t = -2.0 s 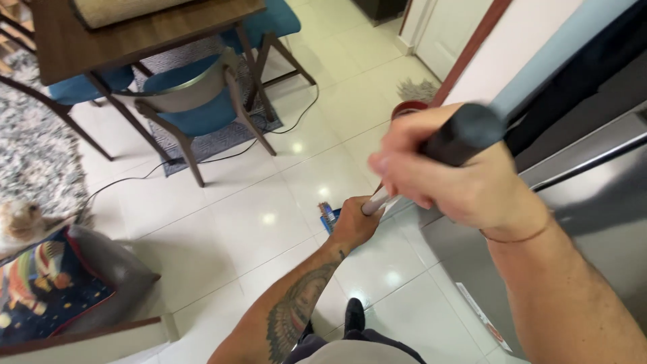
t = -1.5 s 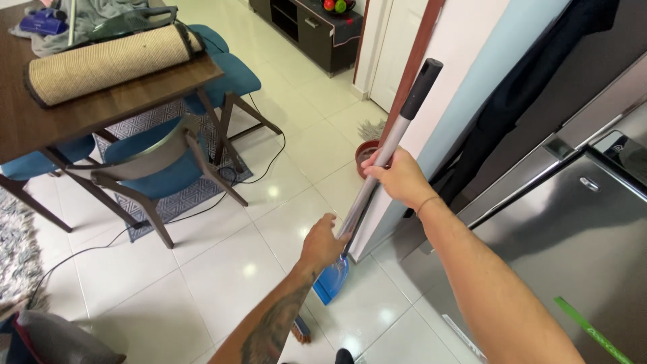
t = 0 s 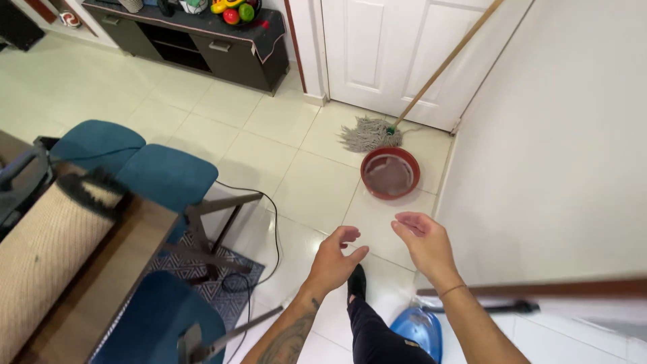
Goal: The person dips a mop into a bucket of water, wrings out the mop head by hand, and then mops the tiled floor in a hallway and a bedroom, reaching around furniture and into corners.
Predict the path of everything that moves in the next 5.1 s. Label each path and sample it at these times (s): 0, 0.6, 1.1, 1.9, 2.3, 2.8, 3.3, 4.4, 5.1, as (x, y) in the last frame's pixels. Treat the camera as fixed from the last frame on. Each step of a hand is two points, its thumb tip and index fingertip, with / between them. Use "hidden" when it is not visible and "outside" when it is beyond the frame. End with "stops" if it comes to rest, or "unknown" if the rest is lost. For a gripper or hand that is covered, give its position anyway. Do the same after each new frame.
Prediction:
string mop with wooden handle: (420, 95) (420, 95) (420, 95) (418, 76) (434, 78) outside (474, 0) (436, 117) (423, 108)
round red bucket: (390, 173) (390, 173) (390, 173) (390, 173) (390, 173) (390, 173) (390, 173) (390, 173) (398, 54)
left hand: (365, 249)/(357, 232) (383, 113)/(378, 100) (432, 50)/(424, 36) (411, 52)/(399, 49) (449, 46)/(441, 52) outside outside (440, 99)/(436, 105) (425, 79)/(422, 87)
right hand: (396, 226)/(398, 219) (419, 78)/(434, 66) (496, 17)/(509, 12) outside outside outside outside outside outside

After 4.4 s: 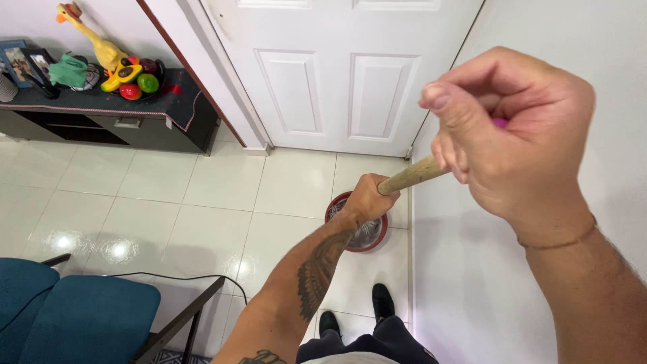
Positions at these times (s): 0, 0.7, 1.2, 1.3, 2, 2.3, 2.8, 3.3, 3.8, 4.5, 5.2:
string mop with wooden handle: (392, 183) (376, 171) (303, 178) (283, 180) (173, 156) (132, 148) (46, 140) outside outside outside outside
round red bucket: (357, 222) (337, 219) (259, 220) (245, 220) (163, 209) (123, 203) (58, 204) outside outside outside outside
left hand: (395, 193)/(392, 199) (373, 171)/(372, 179) (287, 177)/(289, 178) (268, 178)/(267, 178) (137, 149)/(135, 141) (85, 139)/(82, 131) outside outside outside outside outside
right hand: (432, 83)/(433, 105) outside/(463, 45) (315, 68)/(321, 87) (275, 84)/(283, 101) (60, 89)/(65, 103) outside outside outside outside outside outside

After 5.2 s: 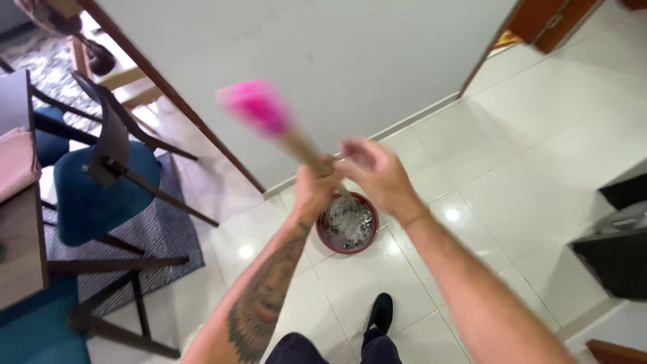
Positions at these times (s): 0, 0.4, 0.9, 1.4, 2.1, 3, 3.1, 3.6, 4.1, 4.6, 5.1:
string mop with wooden handle: (319, 167) (304, 247) (334, 233) (347, 228) (327, 227) (323, 220) (322, 218) (320, 216) (318, 211) (324, 210) (320, 204)
left hand: (339, 168)/(340, 165) (329, 255)/(327, 258) (324, 254)/(318, 252) (352, 235)/(346, 243) (352, 258)/(341, 246) (353, 200)/(350, 192) (351, 202)/(343, 187) (352, 198)/(356, 194) (354, 193)/(354, 190) (360, 209)/(360, 192) (357, 194)/(351, 186)
right hand: (339, 164)/(343, 145) (313, 222)/(310, 227) (287, 294)/(288, 294) (371, 233)/(373, 202) (346, 205)/(349, 189) (345, 205)/(350, 193) (347, 205)/(347, 192) (348, 209)/(353, 190) (344, 209)/(353, 194) (354, 211)/(348, 198) (338, 219)/(362, 201)

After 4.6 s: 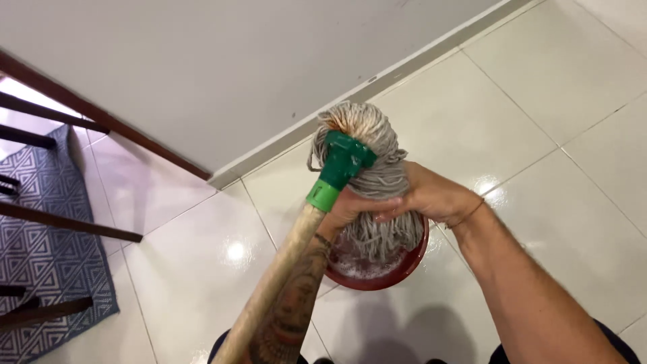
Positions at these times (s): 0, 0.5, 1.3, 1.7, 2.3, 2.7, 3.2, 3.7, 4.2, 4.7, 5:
string mop with wooden handle: (311, 215) (303, 202) (299, 207) (282, 193) (297, 197) (288, 207) (272, 190) (277, 182) (283, 185) (262, 180) (260, 178)
left hand: (394, 209)/(389, 170) (385, 174)/(369, 160) (390, 208)/(382, 153) (373, 172)/(356, 154) (376, 186)/(363, 159) (390, 207)/(385, 172) (375, 174)/(366, 168) (377, 189)/(376, 160) (376, 169)/(366, 158) (369, 170)/(360, 157) (371, 178)/(364, 156)
right hand: (379, 216)/(362, 186) (344, 230)/(397, 190) (371, 218)/(363, 180) (350, 236)/(390, 194) (352, 215)/(357, 182) (367, 235)/(352, 181) (353, 204)/(383, 183) (362, 216)/(361, 189) (355, 223)/(395, 187) (355, 207)/(367, 190) (356, 215)/(354, 189)

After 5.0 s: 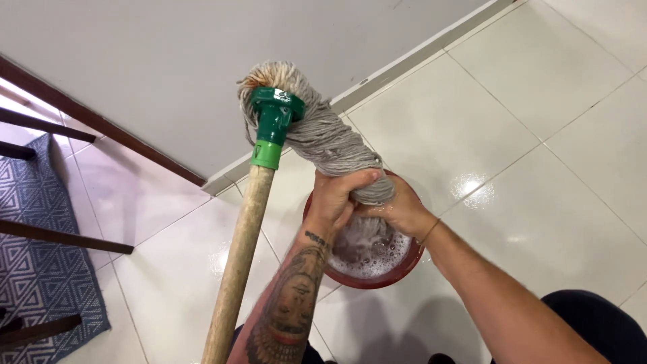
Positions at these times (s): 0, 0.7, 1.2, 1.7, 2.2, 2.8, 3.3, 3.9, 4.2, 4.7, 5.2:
string mop with wooden handle: (261, 179) (261, 175) (267, 178) (250, 188) (271, 200) (282, 199) (252, 203) (294, 265) (325, 194) (634, 158) hidden
left hand: (374, 174)/(366, 153) (367, 159)/(352, 145) (372, 174)/(366, 156) (373, 180)/(369, 159) (376, 190)/(364, 150) (374, 185)/(357, 147) (367, 178)/(351, 145) (419, 260)/(398, 227) (375, 231)/(326, 182) unknown
right hand: (358, 212)/(354, 187) (351, 196)/(390, 172) (353, 208)/(355, 190) (386, 226)/(360, 194) (362, 195)/(366, 209) (356, 204)/(358, 212) (405, 233)/(397, 208) (382, 233)/(393, 184) (459, 192)/(459, 128) outside unknown

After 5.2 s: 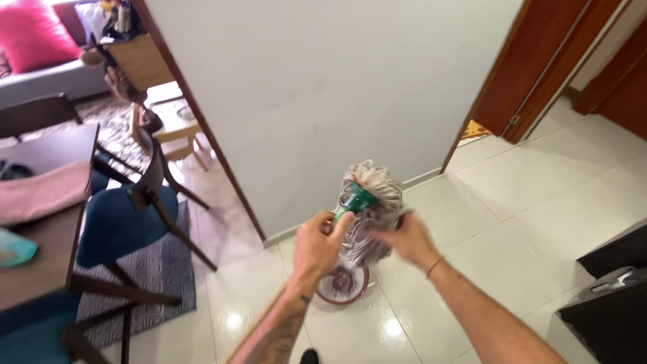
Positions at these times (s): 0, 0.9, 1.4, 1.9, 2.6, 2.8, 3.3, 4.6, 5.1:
string mop with wooden handle: (344, 212) (285, 233) (342, 254) (345, 203) (420, 169) (483, 145) (552, 158) (561, 170) (605, 180)
left hand: (351, 219)/(340, 229) (175, 160)/(215, 166) (275, 238)/(277, 241) (357, 220)/(345, 208) (401, 196)/(393, 202) (468, 170)/(457, 178) (547, 192)/(539, 188) (565, 195)/(560, 195) (572, 214)/(562, 214)
right hand: (371, 232)/(377, 214) (377, 302)/(381, 303) (413, 276)/(428, 279) (361, 208)/(362, 208) (520, 106)/(516, 130) (604, 78)/(598, 102) outside/(644, 119) (643, 108)/outside outside

